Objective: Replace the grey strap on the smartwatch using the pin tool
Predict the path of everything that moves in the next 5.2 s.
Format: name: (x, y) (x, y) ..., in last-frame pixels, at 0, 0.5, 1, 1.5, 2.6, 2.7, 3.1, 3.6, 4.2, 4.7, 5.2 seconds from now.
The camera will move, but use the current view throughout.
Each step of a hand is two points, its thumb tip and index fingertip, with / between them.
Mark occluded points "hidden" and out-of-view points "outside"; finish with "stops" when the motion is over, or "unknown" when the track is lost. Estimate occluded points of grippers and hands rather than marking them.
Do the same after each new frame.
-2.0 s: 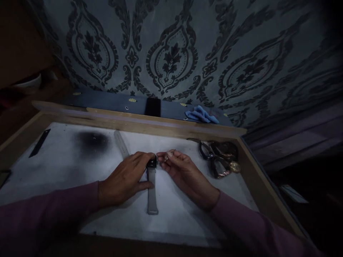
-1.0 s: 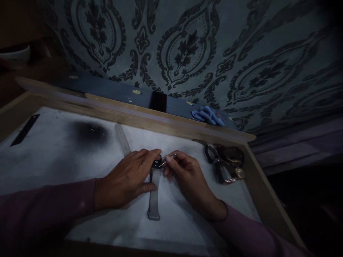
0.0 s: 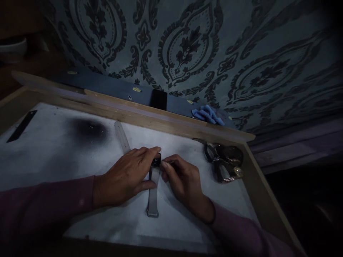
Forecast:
short grey watch strap: (153, 193) (153, 195) (153, 194) (152, 193) (152, 194) (151, 194) (150, 193) (151, 194) (154, 198) (163, 201) (176, 167)
thin metal pin tool: (168, 163) (167, 163) (168, 157) (167, 156) (166, 159) (165, 159) (167, 159) (166, 163) (168, 158) (174, 153) (178, 148)
left hand: (153, 184)/(164, 152) (155, 183)/(165, 152) (156, 184)/(165, 151) (156, 182)/(165, 151) (156, 180)/(164, 151) (156, 181)/(164, 152) (155, 182)/(164, 151) (155, 182)/(164, 151) (152, 182)/(164, 150) (156, 176)/(164, 160) (162, 168)/(163, 170)
right hand: (162, 161)/(161, 167) (161, 160)/(161, 168) (161, 155)/(162, 164) (160, 156)/(162, 163) (160, 158)/(160, 166) (160, 159)/(160, 166) (161, 159)/(160, 166) (159, 162)/(159, 168) (161, 158)/(161, 166) (169, 150)/(169, 159) (184, 142)/(181, 148)

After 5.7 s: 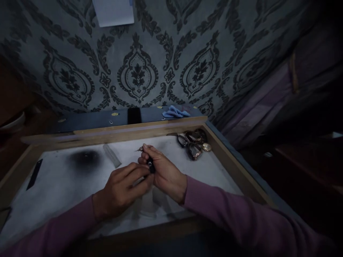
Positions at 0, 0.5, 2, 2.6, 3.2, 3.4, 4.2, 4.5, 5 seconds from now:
black smartwatch body: (151, 166) (164, 162) (157, 161) (155, 163) (142, 166) (142, 165) (138, 159) (139, 160) (137, 156)
short grey watch strap: (147, 200) (105, 137) (114, 162) stops
thin metal pin tool: (143, 148) (155, 145) (151, 147) (149, 148) (154, 152) (157, 154) (154, 159) hidden hidden
left hand: (145, 182)/(157, 182) (110, 146)/(109, 150) unknown
right hand: (140, 142)/(147, 150) (152, 139)/(160, 146) (151, 140)/(155, 145) (148, 141)/(150, 147) (149, 148)/(153, 151) (150, 152)/(154, 156) (157, 154)/(153, 151) (154, 159)/(149, 151) (151, 154)/(149, 155)

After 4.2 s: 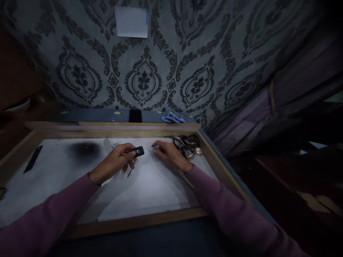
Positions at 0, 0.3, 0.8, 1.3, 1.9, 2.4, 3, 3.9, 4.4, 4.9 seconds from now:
black smartwatch body: (139, 151) (140, 153) (139, 149) (143, 146) (139, 155) (134, 165) (137, 160) (135, 162) (137, 158) (139, 156)
short grey watch strap: (119, 151) (119, 151) (119, 151) (119, 151) (122, 158) (127, 153) (128, 153) (129, 153) (127, 154) (124, 153)
left hand: (140, 154)/(137, 155) (141, 154)/(138, 155) (141, 150)/(136, 150) (120, 137)/(121, 139) (122, 158)/(124, 155) (133, 155)/(132, 149) unknown
right hand: (154, 151)/(151, 149) (152, 156)/(147, 149) (150, 149)/(147, 151) (140, 144)/(140, 147) (134, 156)/(138, 161) (129, 167)/(130, 170) (132, 161)/(129, 162) (131, 165)/(128, 163) (134, 163)/(130, 157) (135, 161)/(139, 156)

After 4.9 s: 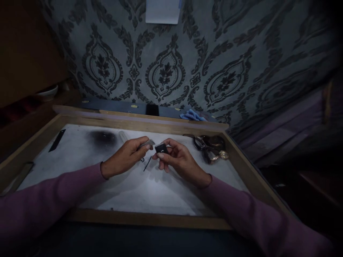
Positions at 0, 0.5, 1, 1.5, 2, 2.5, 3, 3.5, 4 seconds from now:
black smartwatch body: (161, 149) (167, 149) (161, 154) (163, 156) (164, 158) (165, 155) stops
short grey watch strap: (148, 143) (147, 142) (152, 147) (152, 148) (153, 148) (154, 149) (156, 151) (158, 152) (153, 150)
left hand: (153, 145)/(148, 155) (152, 145)/(146, 153) (150, 148)/(147, 152) (148, 151)/(151, 151) (147, 150)/(151, 150) (147, 150)/(147, 156) (147, 150)/(149, 155) (148, 151)/(151, 154) (155, 152)/(150, 161)
right hand: (158, 154)/(161, 150) (157, 155)/(161, 154) (156, 158)/(150, 156) (154, 163)/(154, 158) (155, 165)/(156, 162) (160, 160)/(158, 156) (158, 162)/(157, 157) (157, 166)/(158, 162) (157, 163)/(159, 163)

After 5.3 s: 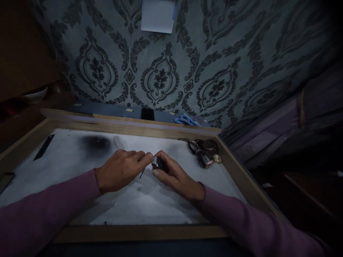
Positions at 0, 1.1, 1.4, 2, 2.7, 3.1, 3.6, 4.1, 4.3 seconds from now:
black smartwatch body: (160, 163) (162, 165) (161, 171) (158, 167) (167, 155) (170, 151) (166, 153) (164, 154) (163, 151)
short grey watch strap: (154, 160) (145, 153) (148, 164) (144, 153) (145, 153) (147, 155) (146, 152) (146, 150) (144, 148)
left hand: (141, 159)/(146, 163) (151, 157)/(145, 163) (163, 167)/(150, 170) (156, 152)/(145, 164) (152, 154)/(149, 164) (152, 156)/(149, 168) (151, 153)/(148, 164) (150, 148)/(148, 161) (149, 146)/(146, 159)
right hand: (152, 171)/(154, 168) (150, 169)/(153, 164) (150, 174)/(154, 172) (145, 173)/(153, 170) (165, 138)/(163, 157) (167, 136)/(164, 154) (155, 161)/(160, 157) (163, 145)/(153, 157) (165, 140)/(152, 152)

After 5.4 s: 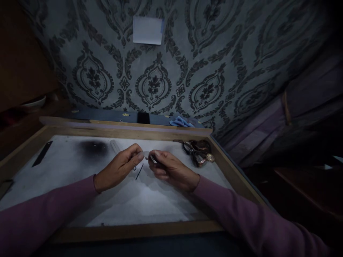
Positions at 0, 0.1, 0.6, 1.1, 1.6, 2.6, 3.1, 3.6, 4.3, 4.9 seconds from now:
black smartwatch body: (154, 158) (155, 160) (157, 162) (157, 168) (157, 168) (158, 169) (158, 172) (159, 170) (157, 168) (155, 170)
short grey watch strap: (144, 154) (145, 155) (147, 162) (151, 168) stops
left hand: (145, 153)/(141, 161) (145, 154)/(141, 162) (151, 166)/(148, 171) (154, 168)/(152, 179) (154, 169)/(151, 179) (156, 169)/(152, 180) (158, 172)/(153, 183) (162, 170)/(152, 182) (159, 171)/(152, 178) (156, 168)/(150, 179)
right hand: (153, 151)/(151, 160) (153, 152)/(151, 160) (152, 147)/(153, 161) (151, 150)/(153, 165) (152, 148)/(152, 164) (153, 149)/(154, 167) (156, 152)/(158, 171) (157, 150)/(159, 170) (156, 151)/(159, 168) (153, 150)/(157, 167)

